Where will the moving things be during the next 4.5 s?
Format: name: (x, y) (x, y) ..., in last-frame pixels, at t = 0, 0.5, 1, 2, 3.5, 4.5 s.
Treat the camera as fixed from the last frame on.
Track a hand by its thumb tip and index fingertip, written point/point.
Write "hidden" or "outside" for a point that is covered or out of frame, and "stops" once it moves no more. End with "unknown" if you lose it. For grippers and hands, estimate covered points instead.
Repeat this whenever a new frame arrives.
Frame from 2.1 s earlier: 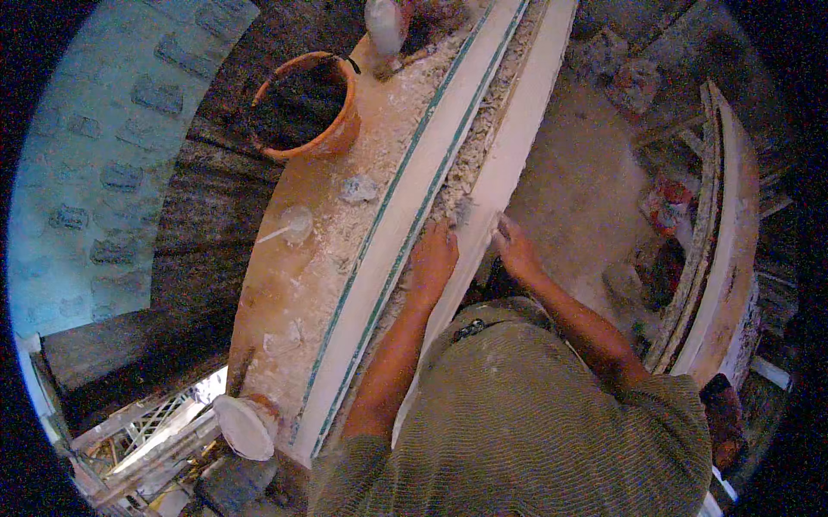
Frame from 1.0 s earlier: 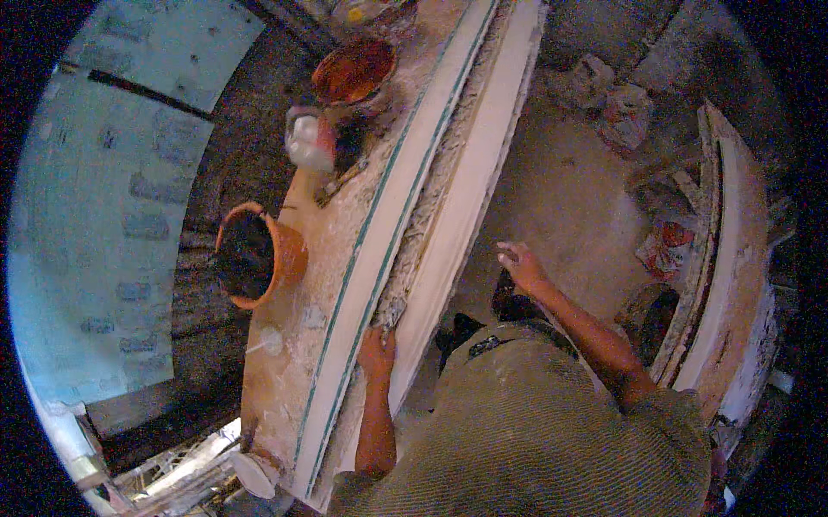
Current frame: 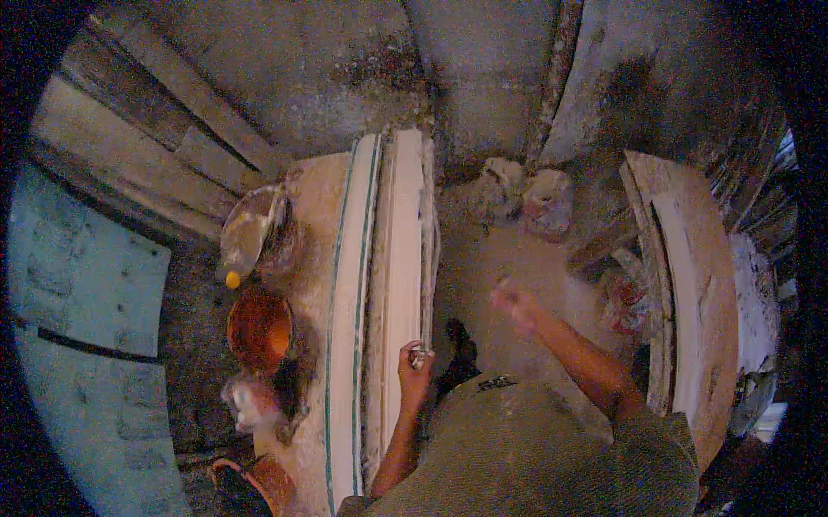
small metal scraper: (420, 353) (418, 198) (419, 179) (425, 174) (458, 167) (444, 165)
left hand: (431, 350)/(419, 340) (422, 207)/(417, 205) (426, 187)/(422, 192) (435, 182)/(427, 178) (457, 186)/(458, 188) (452, 212)/(454, 204)
right hand: (505, 288)/(500, 285) (491, 186)/(486, 188) (458, 157)/(453, 162) (446, 162)/(439, 168) (463, 170)/(456, 168) (454, 153)/(447, 154)

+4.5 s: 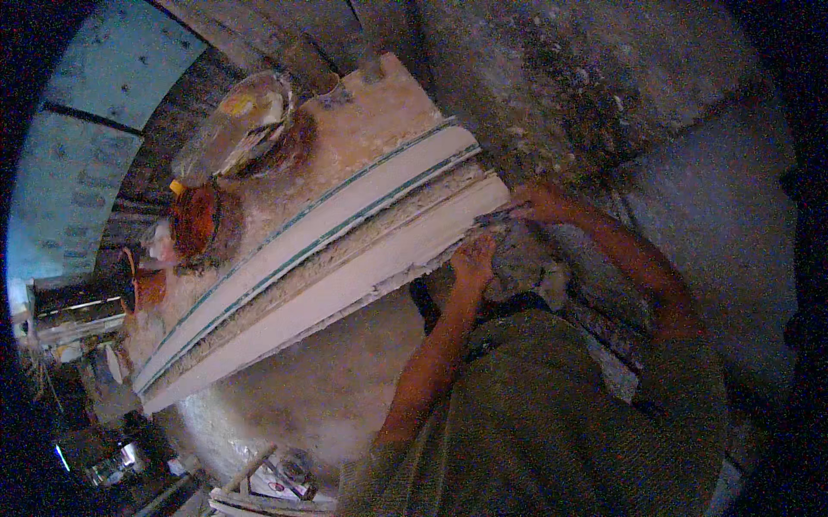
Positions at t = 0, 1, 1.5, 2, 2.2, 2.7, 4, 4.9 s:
small metal scraper: (497, 215) (479, 228) (468, 241) (470, 232) (441, 250) (452, 252) (404, 281) (390, 287)
handful of plaster scrapings: hidden hidden hidden hidden hidden (436, 277) (412, 296) (382, 306)
left hand: (464, 245)/(474, 239) (444, 258)/(451, 256) (440, 262)/(449, 258) (434, 269)/(442, 264) (428, 270)/(435, 263) (415, 277)/(427, 269) (397, 290)/(397, 278) (364, 307)/(369, 299)
right hand: (518, 217)/(514, 207) (503, 229)/(499, 218) (485, 239)/(486, 228) (482, 235)/(483, 227) (468, 248)/(469, 239) (471, 249)/(469, 232) (419, 286)/(420, 272) (408, 290)/(411, 278)

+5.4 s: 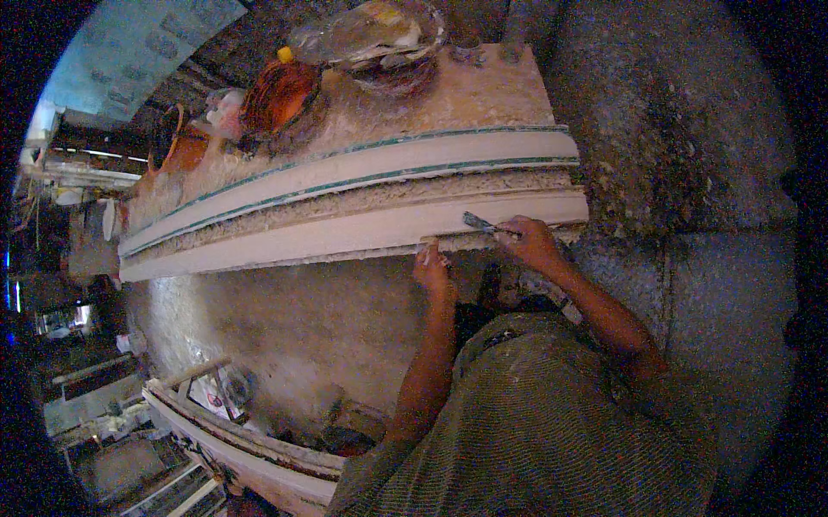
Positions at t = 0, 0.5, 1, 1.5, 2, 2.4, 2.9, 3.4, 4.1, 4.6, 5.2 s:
small metal scraper: (486, 226) (547, 231) (555, 230) (533, 240) (508, 223) (511, 186) (495, 200) (528, 201) (587, 189) (567, 185) (529, 180)
handful of plaster scrapings: (433, 257) (468, 269) (477, 264) (462, 260) (439, 206) (376, 189) (365, 180) (405, 192) (440, 191) (435, 194) (487, 217)
left hand: (434, 243)/(430, 242) (457, 256)/(462, 253) (469, 256)/(475, 245) (456, 250)/(462, 247) (433, 194)/(441, 191) (370, 179)/(379, 177) (354, 170)/(363, 168) (393, 182)/(400, 177) (427, 183)/(433, 177) (424, 184)/(429, 180) (470, 210)/(477, 206)
right hand: (499, 235)/(503, 225) (560, 245)/(558, 230) (570, 237)/(570, 226) (539, 265)/(542, 241) (496, 230)/(511, 219) (488, 203)/(510, 193) (474, 208)/(497, 200) (538, 179)/(544, 181) (583, 187)/(595, 196) (629, 207)/(640, 214) (542, 195)/(538, 184)

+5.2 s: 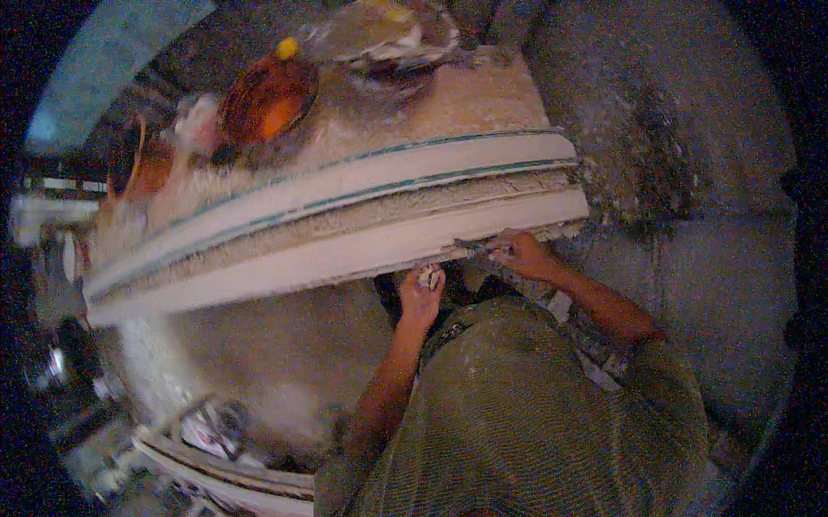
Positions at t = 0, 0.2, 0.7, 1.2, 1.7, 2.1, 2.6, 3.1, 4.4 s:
small metal scraper: (476, 246) (481, 241) (448, 258) (460, 261) (459, 238) (437, 257) (393, 263) (316, 277) (262, 296)
handful of plaster scrapings: (430, 277) (439, 268) (415, 285) (381, 285) (374, 284) (359, 290) (351, 286) (304, 290) (266, 308)
left hand: (412, 268)/(421, 264) (420, 265)/(427, 259) (397, 281)/(404, 275) (362, 292)/(366, 280) (357, 289)/(360, 277) (343, 295)/(346, 283) (335, 293)/(339, 277) (290, 298)/(288, 281) (255, 312)/(254, 300)
right hand: (487, 264)/(486, 249) (496, 247)/(492, 237) (461, 265)/(458, 255) (491, 260)/(474, 256) (477, 249)/(464, 245) (448, 266)/(447, 256) (407, 274)/(407, 263) (328, 286)/(328, 275) (264, 306)/(272, 296)

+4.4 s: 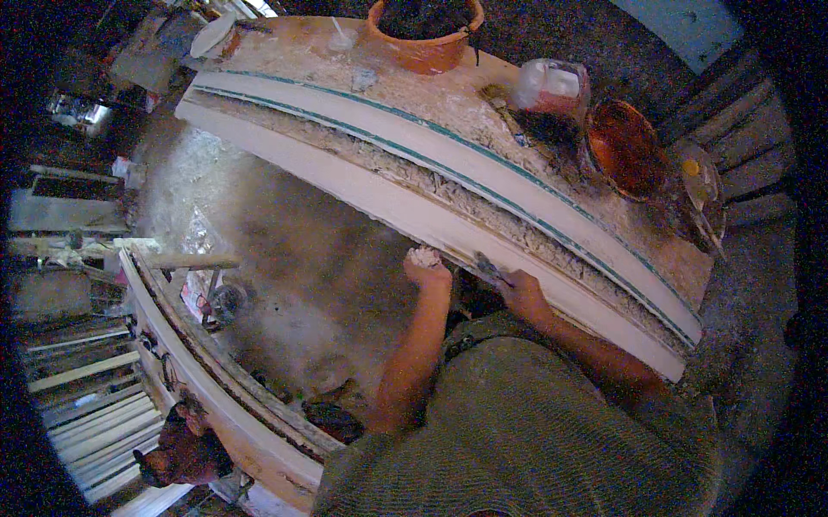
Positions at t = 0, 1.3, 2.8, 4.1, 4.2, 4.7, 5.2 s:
small metal scraper: (492, 270) (432, 244) (417, 233) (282, 159) (276, 157) (255, 145) (253, 144)
handful of plaster scrapings: (423, 257) (386, 234) (348, 208) (301, 183) (289, 177) (277, 167) (263, 158)
left hand: (408, 252)/(415, 241) (371, 230)/(380, 220) (334, 201)/(338, 188) (292, 177)/(301, 165) (283, 171)/(291, 158) (269, 168)/(273, 158) (255, 158)/(260, 147)
right hand: (492, 283)/(497, 277) (459, 267)/(451, 252) (432, 254)/(429, 240) (282, 173)/(290, 166) (277, 169)/(286, 162) (254, 154)/(261, 150) (251, 153)/(260, 151)

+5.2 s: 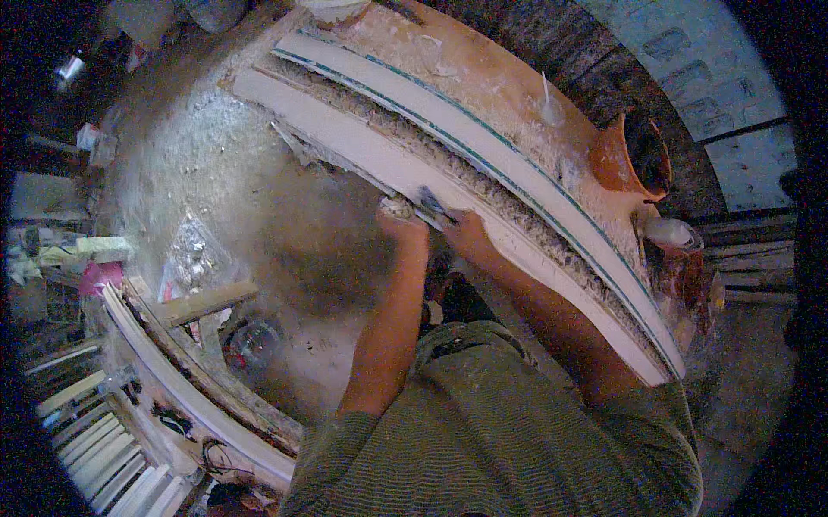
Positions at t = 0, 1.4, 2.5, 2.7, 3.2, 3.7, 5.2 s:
small metal scraper: (435, 206) (356, 155) (326, 137) (313, 132) (266, 108) (254, 101) (319, 56)
handful of plaster scrapings: (397, 207) (322, 161) (283, 154) (275, 147) (269, 135) (265, 128) hidden
left hand: (381, 201)/(391, 188) (298, 155)/(313, 143) (286, 148)/(284, 148) (276, 140)/(276, 141) (262, 127)/(271, 120) (257, 122)/(267, 112) (153, 255)/(165, 246)
right hand: (438, 221)/(441, 217) (353, 168)/(363, 169) (327, 146)/(337, 148) (312, 144)/(322, 145) (264, 116)/(273, 118) (251, 108)/(262, 105) (315, 72)/(319, 55)

